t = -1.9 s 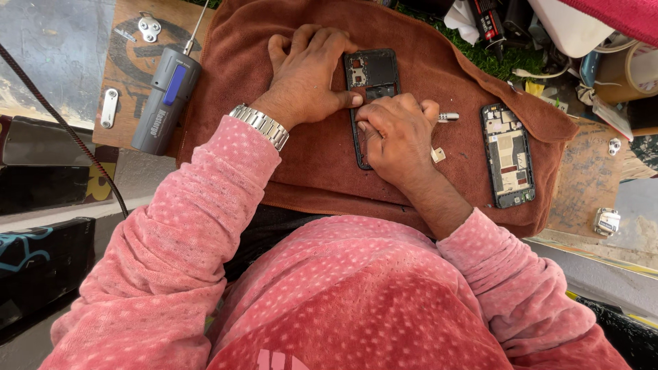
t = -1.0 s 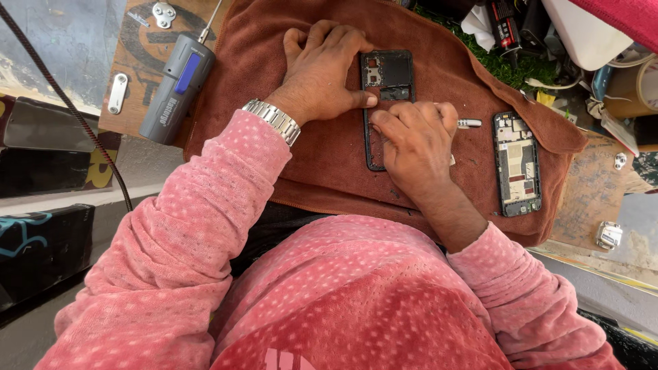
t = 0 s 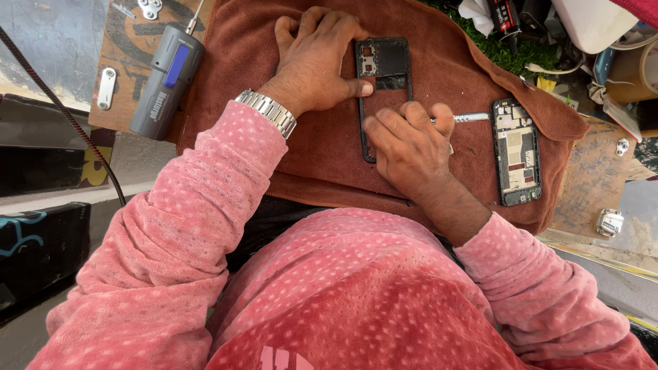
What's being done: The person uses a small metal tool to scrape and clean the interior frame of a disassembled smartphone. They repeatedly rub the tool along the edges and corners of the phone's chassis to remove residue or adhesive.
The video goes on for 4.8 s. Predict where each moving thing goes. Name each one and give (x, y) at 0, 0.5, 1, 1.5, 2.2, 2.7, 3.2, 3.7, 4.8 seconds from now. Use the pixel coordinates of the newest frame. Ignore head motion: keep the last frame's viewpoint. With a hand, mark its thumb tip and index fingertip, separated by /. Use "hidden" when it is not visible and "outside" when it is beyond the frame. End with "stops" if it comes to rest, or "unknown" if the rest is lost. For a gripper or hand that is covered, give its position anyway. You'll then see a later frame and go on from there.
silver utility knife: (429, 121) (422, 123) (423, 128) (422, 130) (421, 132) (421, 130) (421, 131) (426, 128) (421, 131)
right hand: (373, 136)/(365, 126) (378, 120)/(378, 116) (376, 125)/(377, 128) (378, 124)/(376, 124) (380, 126)/(377, 124) (375, 129)/(378, 130) (379, 135)/(380, 138) (378, 128)/(378, 126) (382, 125)/(377, 121)

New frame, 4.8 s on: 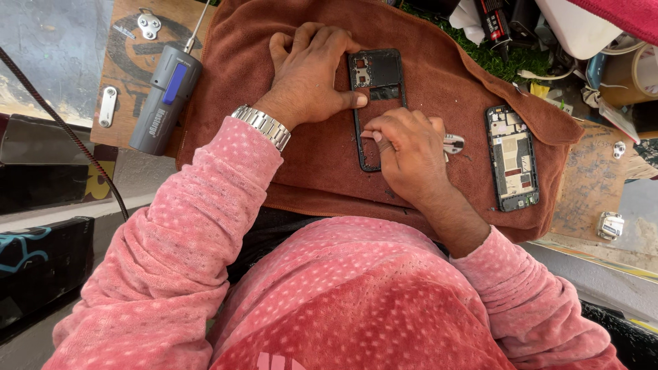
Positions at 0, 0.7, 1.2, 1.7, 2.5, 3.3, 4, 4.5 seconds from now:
silver utility knife: (413, 139) (413, 140) (412, 136) (414, 141) (413, 152) (416, 153) (418, 143) (420, 153)
right hand: (375, 134)/(370, 130) (370, 137)/(370, 134) (369, 132)/(370, 130) (370, 140)/(370, 137) (369, 149)/(370, 147) (378, 161)/(374, 157) (374, 144)/(369, 137) (380, 161)/(372, 156)

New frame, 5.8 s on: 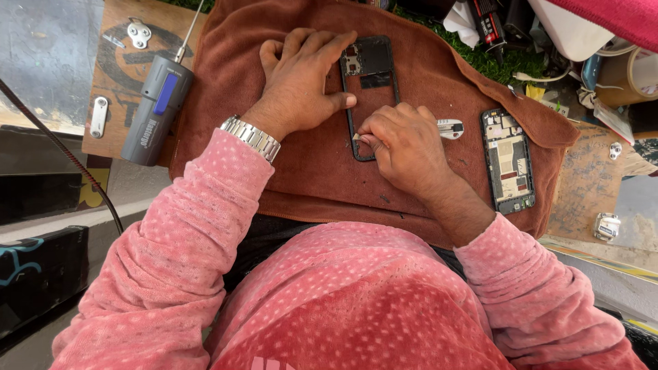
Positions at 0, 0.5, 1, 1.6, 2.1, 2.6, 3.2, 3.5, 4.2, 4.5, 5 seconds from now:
black hollow phone frame: (371, 99) (372, 99) (371, 100) (371, 101) (371, 102) (370, 101) (373, 102) (374, 118) (375, 105) (376, 99) (374, 130)
silver utility knife: (409, 133) (409, 143) (411, 141) (413, 144) (413, 154) (413, 153) (417, 130) (466, 178) (523, 209) (531, 197) (433, 147)
left hand: (351, 107)/(353, 36) (350, 107)/(353, 36) (351, 107)/(352, 35) (351, 107)/(352, 36) (351, 108)/(353, 37) (350, 108)/(350, 37) (353, 108)/(355, 36) (355, 122)/(354, 61) unknown
right hand: (366, 141)/(367, 138) (364, 144)/(367, 140) (368, 147)/(367, 143) (375, 156)/(369, 152) (367, 156)/(368, 153) (361, 153)/(363, 151) (380, 159)/(367, 153) (443, 163)/(440, 154) (487, 207)/(472, 190) (501, 201)/(487, 177) (410, 148)/(400, 131)

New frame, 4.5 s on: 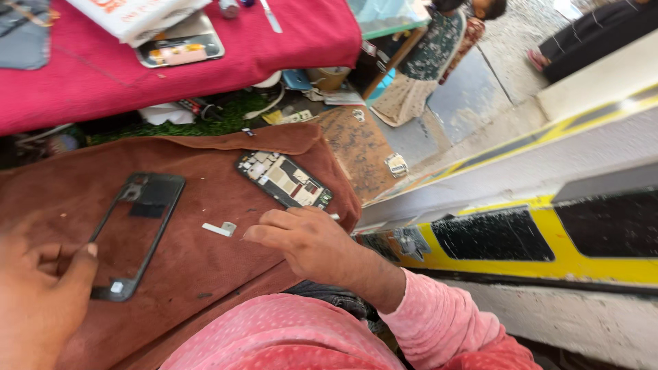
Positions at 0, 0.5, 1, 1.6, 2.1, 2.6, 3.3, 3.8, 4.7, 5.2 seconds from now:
black hollow phone frame: (134, 234) (134, 274) (141, 269) (144, 261) stops
silver utility knife: (293, 226) (192, 250) (139, 265) (146, 257) (147, 256) (146, 255) (149, 253) (145, 255) (153, 253) (153, 253)
left hand: (93, 249)/(49, 218) (42, 298)/(28, 272) (130, 330)/(69, 288) (133, 319)/(80, 282) (138, 318)/(83, 279) stops
right hand: (277, 246)/(248, 240) (178, 262)/(155, 259) (123, 276)/(90, 275) (132, 269)/(97, 269) (133, 270)/(102, 277) (130, 267)/(94, 267) (134, 272)/(99, 275) (127, 271)/(96, 273) (137, 275)/(107, 281) (130, 273)/(108, 274)

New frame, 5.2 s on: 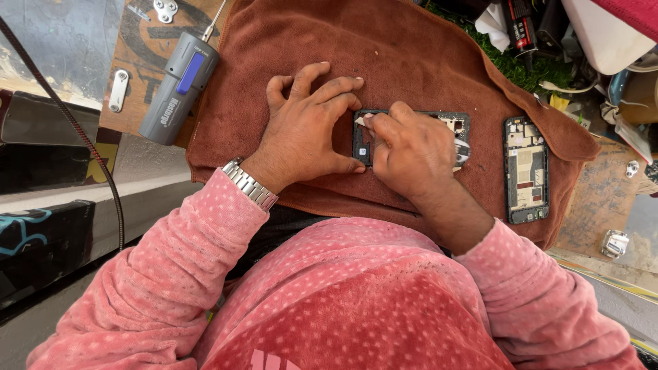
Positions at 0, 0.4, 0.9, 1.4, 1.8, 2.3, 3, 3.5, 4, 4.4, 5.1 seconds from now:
left hand: (357, 173)/(354, 110) (356, 168)/(353, 111) (365, 116)/(347, 104) (369, 113)/(352, 103) (369, 113)/(351, 104) (365, 112)/(349, 103) (367, 112)/(350, 103) (367, 115)/(349, 104) (370, 118)/(349, 107) stops
right hand: (381, 137)/(369, 124) (385, 148)/(369, 134) (376, 133)/(373, 125) (379, 138)/(370, 129) (381, 145)/(370, 132) (373, 124)/(365, 114) (369, 124)/(364, 118) (371, 146)/(364, 143) (373, 130)/(370, 127) (380, 140)/(367, 136) (378, 145)/(365, 142)

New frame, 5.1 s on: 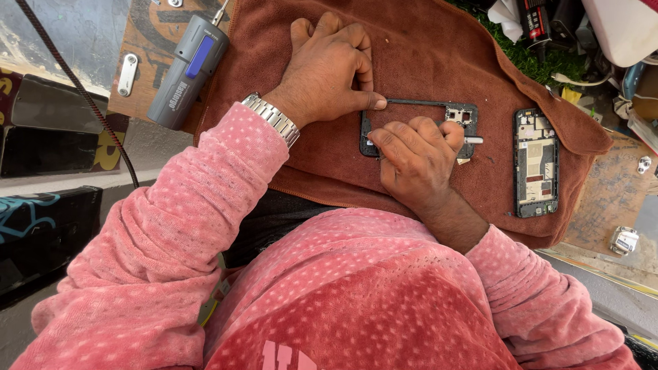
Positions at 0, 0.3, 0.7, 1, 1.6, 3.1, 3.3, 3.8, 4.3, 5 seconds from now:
right hand: (386, 137)/(373, 134) (386, 149)/(375, 148) (387, 139)/(377, 133) (386, 143)/(372, 140) (386, 144)/(371, 137) (384, 150)/(370, 147) (386, 152)/(373, 149) (388, 154)/(370, 150) (388, 149)/(371, 144) (390, 146)/(374, 146)

